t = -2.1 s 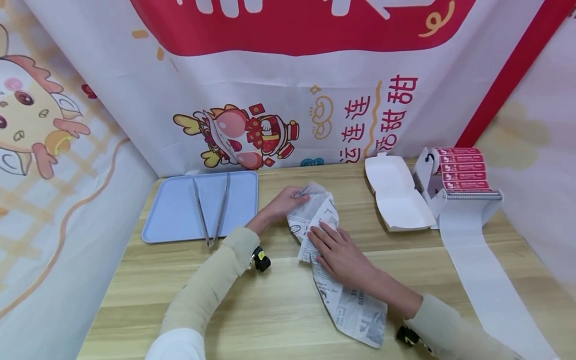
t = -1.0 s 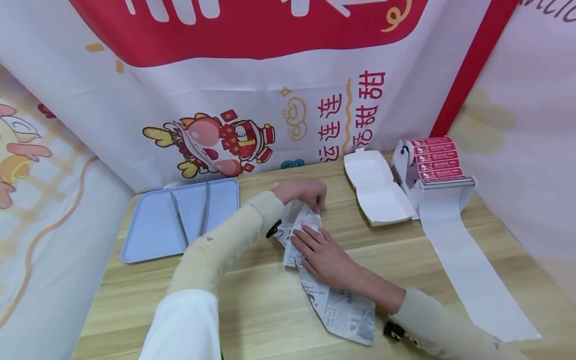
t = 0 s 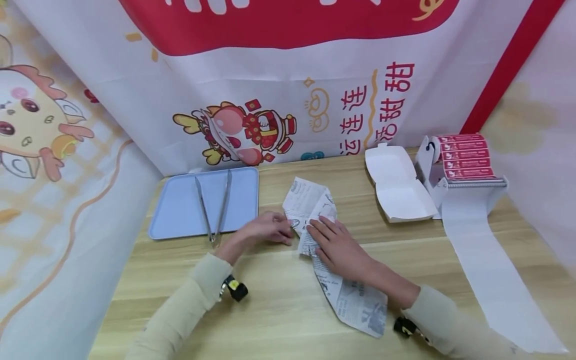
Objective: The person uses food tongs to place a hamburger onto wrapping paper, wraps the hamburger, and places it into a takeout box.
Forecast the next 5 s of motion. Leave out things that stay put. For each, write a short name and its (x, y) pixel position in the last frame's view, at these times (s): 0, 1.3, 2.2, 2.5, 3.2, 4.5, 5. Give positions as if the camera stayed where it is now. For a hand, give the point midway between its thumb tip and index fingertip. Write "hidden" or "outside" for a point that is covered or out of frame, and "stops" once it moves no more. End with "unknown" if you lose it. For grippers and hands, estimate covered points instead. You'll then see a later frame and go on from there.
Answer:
hamburger in newspaper-print wrapping paper: (326, 254) (325, 255) (328, 250) (330, 249) (331, 253) (340, 260) (335, 264)
left hand: (292, 226) (290, 219) (306, 222) (309, 223) (310, 224) (305, 236) (317, 239)

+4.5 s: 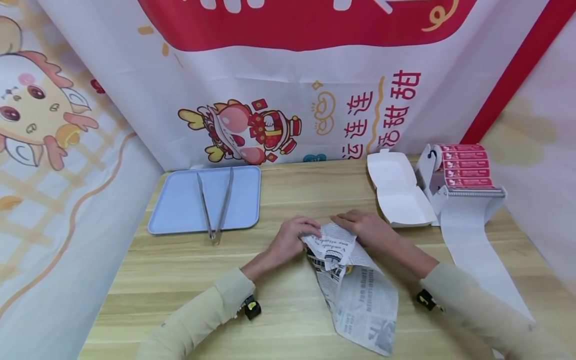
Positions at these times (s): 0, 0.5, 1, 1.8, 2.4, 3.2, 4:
hamburger in newspaper-print wrapping paper: (340, 262) (336, 265) (341, 269) (331, 267) (323, 260) stops
left hand: (307, 237) (319, 240) (320, 256) (315, 252) (313, 257) (312, 277) (299, 279)
right hand: (334, 224) (329, 227) (336, 229) (326, 262) (323, 257) (331, 264) (330, 268)

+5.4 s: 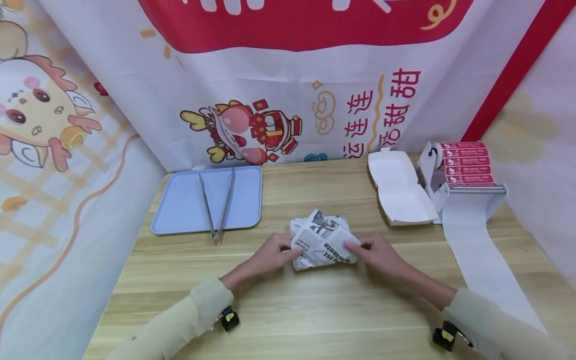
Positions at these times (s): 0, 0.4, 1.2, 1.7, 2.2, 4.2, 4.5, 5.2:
sticker roll's white backing strip: (483, 265) (483, 265) (483, 265) (483, 265) (483, 265) hidden (490, 277) (490, 274)
left hand: (300, 252) (296, 246) (296, 235) (318, 241) (323, 246) (320, 235) stops
right hand: (339, 250) (338, 239) (336, 239) (339, 252) (344, 260) unknown

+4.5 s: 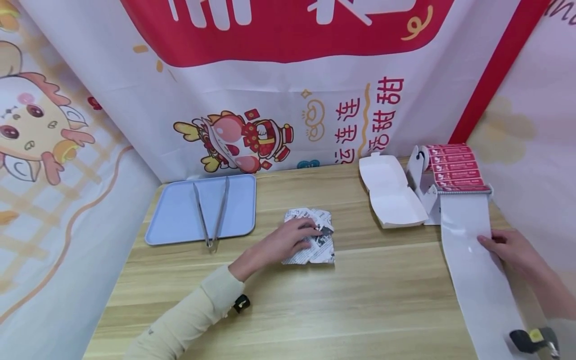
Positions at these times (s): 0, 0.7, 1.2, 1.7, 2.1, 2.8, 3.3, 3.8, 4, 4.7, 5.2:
red sticker label: (463, 188) (463, 188) (454, 189) (445, 185) (503, 182) (370, 203) (338, 211) (325, 224) (326, 225) (326, 224) (326, 229)

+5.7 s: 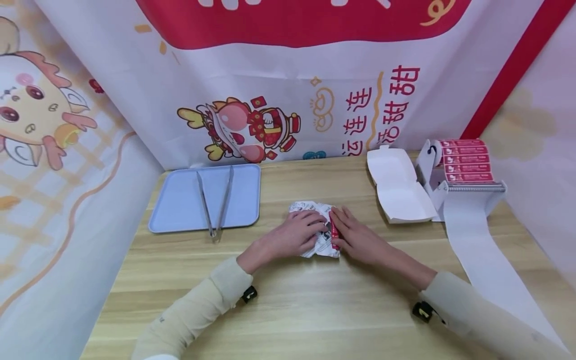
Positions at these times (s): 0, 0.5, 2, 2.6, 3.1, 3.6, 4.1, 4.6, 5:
red sticker label: (334, 230) (334, 230) (332, 232) (332, 233) (317, 239) stops
left hand: (320, 233) (319, 233) (316, 233) (315, 233) (301, 229) (307, 232) (308, 231) (291, 210) (300, 208)
right hand: (327, 225) (327, 234) (326, 222) (330, 215) (334, 220) (331, 229) (334, 226) (397, 203) (390, 225)

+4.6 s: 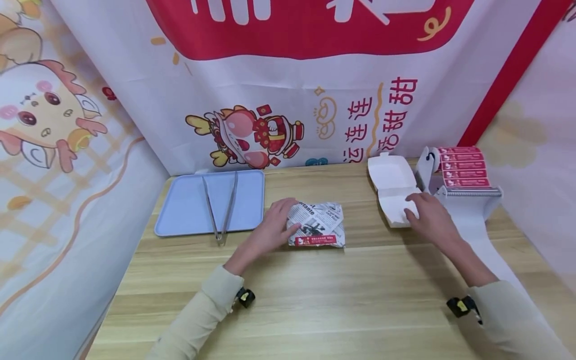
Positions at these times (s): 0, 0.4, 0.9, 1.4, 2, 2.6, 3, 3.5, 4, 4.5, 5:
hamburger in newspaper-print wrapping paper: (316, 224) (317, 225) (318, 227) (312, 221) (301, 219) (326, 224) (334, 226) (330, 225) (327, 228) (324, 233) (327, 233)
white clamshell takeout box: (395, 190) (399, 196) (400, 207) (390, 207) (353, 211) (329, 204) (324, 205) stops
red sticker label: (316, 240) (318, 241) (319, 245) (315, 239) (302, 236) (327, 243) (336, 243) (331, 243) (326, 247) stops
left hand: (296, 213) (304, 211) (305, 216) (296, 208) (287, 211) (309, 209) (312, 207) (311, 209) (308, 212) (307, 218) (318, 217)
right hand: (398, 207) (391, 228) (406, 225) (407, 227) (370, 224) (349, 223) (355, 216) (345, 217) (342, 218) (337, 222) (336, 217)

